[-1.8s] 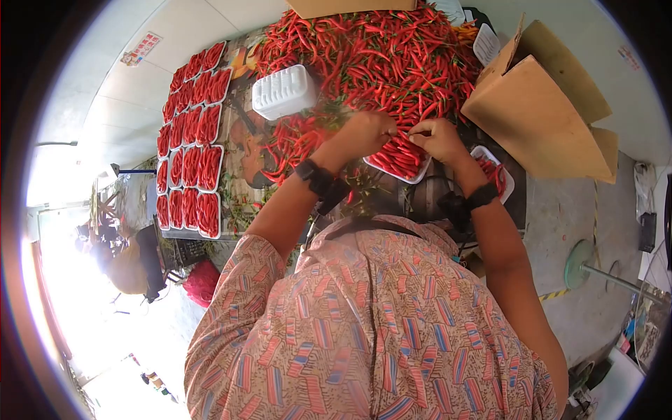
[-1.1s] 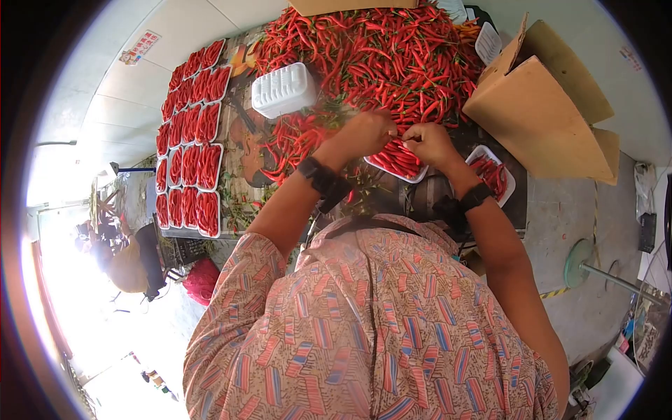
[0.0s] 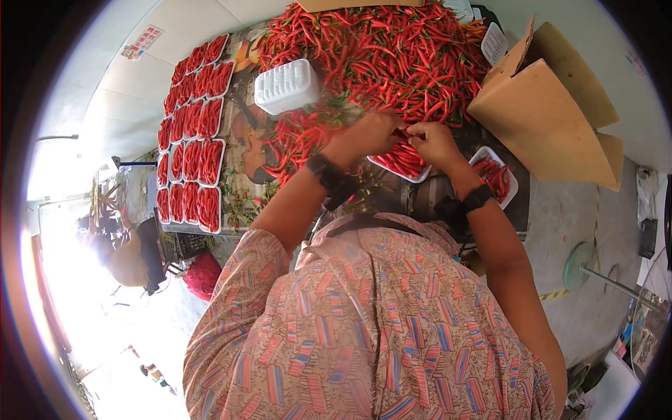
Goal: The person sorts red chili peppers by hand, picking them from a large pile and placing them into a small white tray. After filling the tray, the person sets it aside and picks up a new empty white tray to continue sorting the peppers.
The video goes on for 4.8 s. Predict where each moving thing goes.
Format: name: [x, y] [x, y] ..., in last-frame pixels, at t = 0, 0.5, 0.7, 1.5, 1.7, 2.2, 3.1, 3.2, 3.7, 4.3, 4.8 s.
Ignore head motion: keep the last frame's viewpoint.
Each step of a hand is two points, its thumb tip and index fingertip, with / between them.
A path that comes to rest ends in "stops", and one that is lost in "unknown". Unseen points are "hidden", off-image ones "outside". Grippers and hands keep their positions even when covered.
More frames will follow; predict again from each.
red chili pepper: hidden hidden hidden hidden [373, 113] [403, 116] [406, 131] [406, 131] [410, 134] hidden hidden
left hand: [392, 138]/[402, 129] [337, 135]/[337, 129] [342, 143]/[344, 134] [343, 131]/[344, 125] [367, 122]/[365, 115] [395, 127]/[389, 124] [381, 123]/[385, 116] [387, 127]/[394, 121] [402, 133]/[406, 130] [401, 131]/[404, 129] [408, 117]/[411, 111]
right hand: [410, 139]/[406, 133] [416, 135]/[412, 129] [421, 131]/[417, 128] [420, 124]/[418, 117] [405, 120]/[403, 110] [408, 113]/[406, 107] [422, 142]/[422, 135] [420, 145]/[421, 137] [417, 140]/[417, 137] [425, 136]/[421, 127] [427, 128]/[426, 119]

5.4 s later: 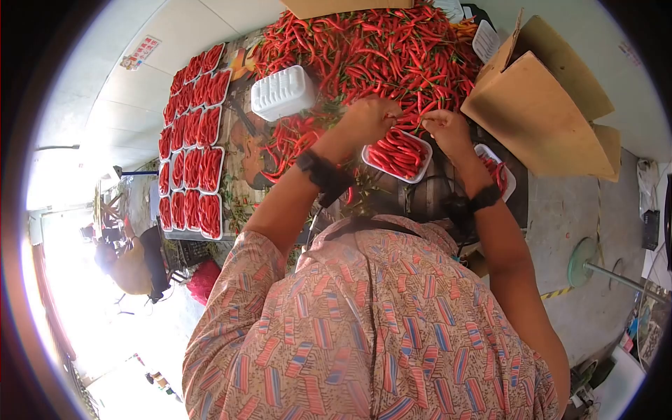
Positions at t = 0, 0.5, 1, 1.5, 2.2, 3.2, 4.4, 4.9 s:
white tray filled with red chilies: [397, 155] [397, 155] [397, 155] [397, 155] [396, 153] [304, 150] [223, 50] [233, 52]
red chili pepper: [404, 121] [406, 132] [405, 134] [405, 135] hidden hidden hidden hidden
left hand: [391, 120]/[396, 116] [393, 130]/[399, 129] [395, 132]/[403, 128] [393, 132]/[398, 131] [368, 134]/[368, 129] [281, 159]/[281, 150] [219, 67]/[220, 67] [226, 68]/[229, 68]
right hand: [420, 122]/[420, 118] [416, 140]/[416, 135] [413, 140]/[414, 138] [412, 139]/[411, 134] [432, 149]/[435, 142] [351, 124]/[347, 116] [363, 139]/[365, 136] [361, 139]/[365, 136]

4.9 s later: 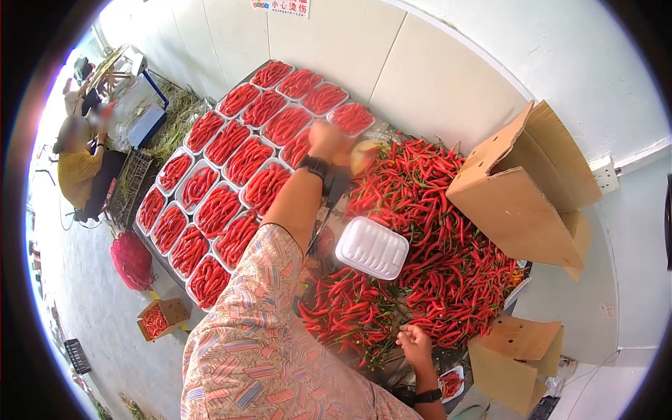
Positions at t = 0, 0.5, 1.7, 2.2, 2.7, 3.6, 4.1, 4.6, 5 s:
white foam tray: hidden hidden [386, 259] [381, 256] [381, 252] [381, 247] [400, 278] [388, 354] [413, 359]
left hand: [330, 129]/[332, 130] [336, 126]/[327, 124] [373, 273]/[390, 248] [377, 268]/[393, 241] [377, 268]/[393, 242] [386, 260]/[395, 232] [399, 284]/[406, 265] [383, 343]/[388, 337] [364, 373]/[385, 366]
right hand: [399, 333]/[400, 328] [399, 337]/[400, 331] [412, 342]/[414, 332] [401, 286]/[400, 280] [399, 272]/[395, 269] [396, 274]/[401, 266] [424, 283]/[431, 273] [406, 355]/[409, 351] [425, 371]/[425, 370]

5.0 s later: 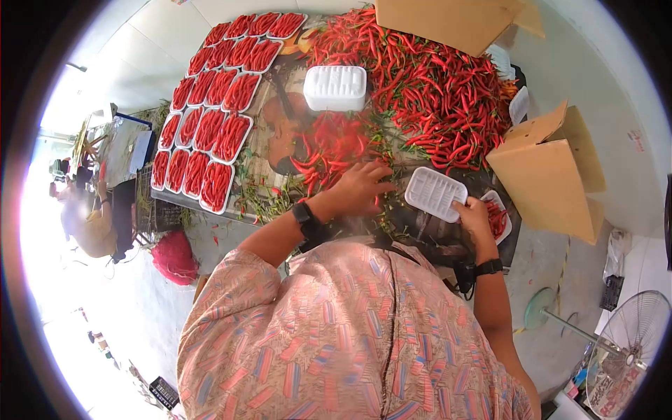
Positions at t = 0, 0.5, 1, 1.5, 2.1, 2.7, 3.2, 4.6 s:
white foam tray: [436, 194] [419, 189] [406, 171] [396, 167] [395, 177] [403, 157] [392, 153] [392, 153]
small heap of red chilies: [336, 155] [329, 146] [329, 143] [329, 140] [324, 142] stops
red chili pepper: hidden hidden hidden hidden [393, 178] [402, 157] [393, 157] [392, 151]
left hand: [377, 207]/[394, 189] [362, 168]/[370, 154] [356, 161]/[363, 153] [356, 154]/[359, 149] [379, 176]/[377, 170] [390, 153]/[390, 149] [388, 161]/[384, 158] [382, 149]/[386, 141]
right hand: [454, 203]/[455, 206] [436, 194]/[438, 194] [425, 177]/[429, 179] [422, 171]/[428, 173] [419, 179]/[425, 185] [420, 155]/[426, 146] [395, 161]/[398, 157] [395, 153]/[393, 150]

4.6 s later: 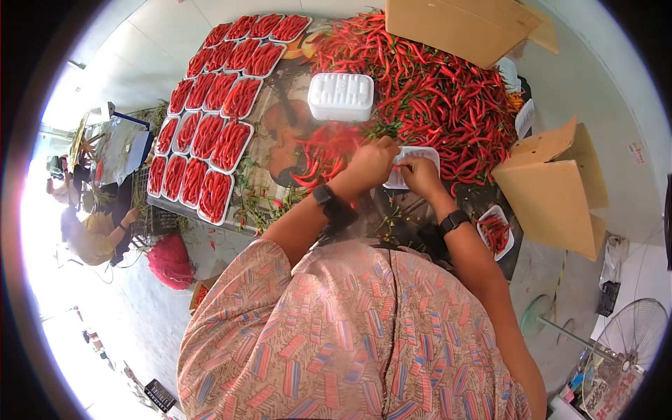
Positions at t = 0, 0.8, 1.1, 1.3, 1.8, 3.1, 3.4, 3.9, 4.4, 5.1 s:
left hand: [389, 163]/[393, 154] [391, 169]/[392, 165] [386, 162]/[388, 158] [386, 162]/[388, 159] [388, 159]/[391, 157] [398, 163]/[397, 159] [397, 168]/[394, 168] [394, 167]/[392, 163] [392, 210]/[385, 202] [397, 170]/[395, 168]
right hand: [400, 167]/[398, 163] [410, 162]/[412, 147] [411, 165]/[413, 148] [408, 172]/[412, 153] [424, 157]/[423, 144] [413, 171]/[413, 166] [415, 173]/[413, 168] [410, 173]/[411, 169] [408, 170]/[412, 169] [411, 173]/[413, 161]

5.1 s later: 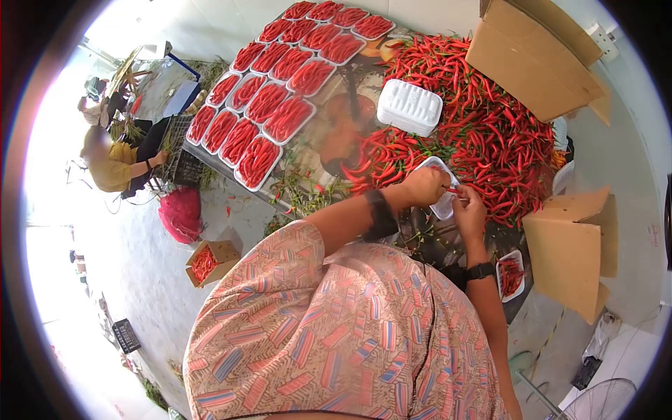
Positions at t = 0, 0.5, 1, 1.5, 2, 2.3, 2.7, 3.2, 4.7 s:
red chili pepper: hidden hidden hidden hidden hidden hidden [448, 176] [445, 192] [452, 195]
left hand: [442, 191]/[440, 189] [430, 185]/[442, 173] [427, 183]/[440, 173] [431, 188]/[439, 180] [452, 167]/[451, 161] [452, 163]/[451, 156] [437, 175]/[437, 173] [438, 191]/[440, 186] [437, 191]/[439, 186]
right hand: [454, 198]/[458, 188] [458, 200]/[460, 195] [458, 197]/[462, 196] [462, 202]/[466, 201] [465, 204]/[471, 202] [460, 206]/[466, 202] [467, 193]/[473, 181] [452, 202]/[454, 197] [475, 194]/[476, 186]

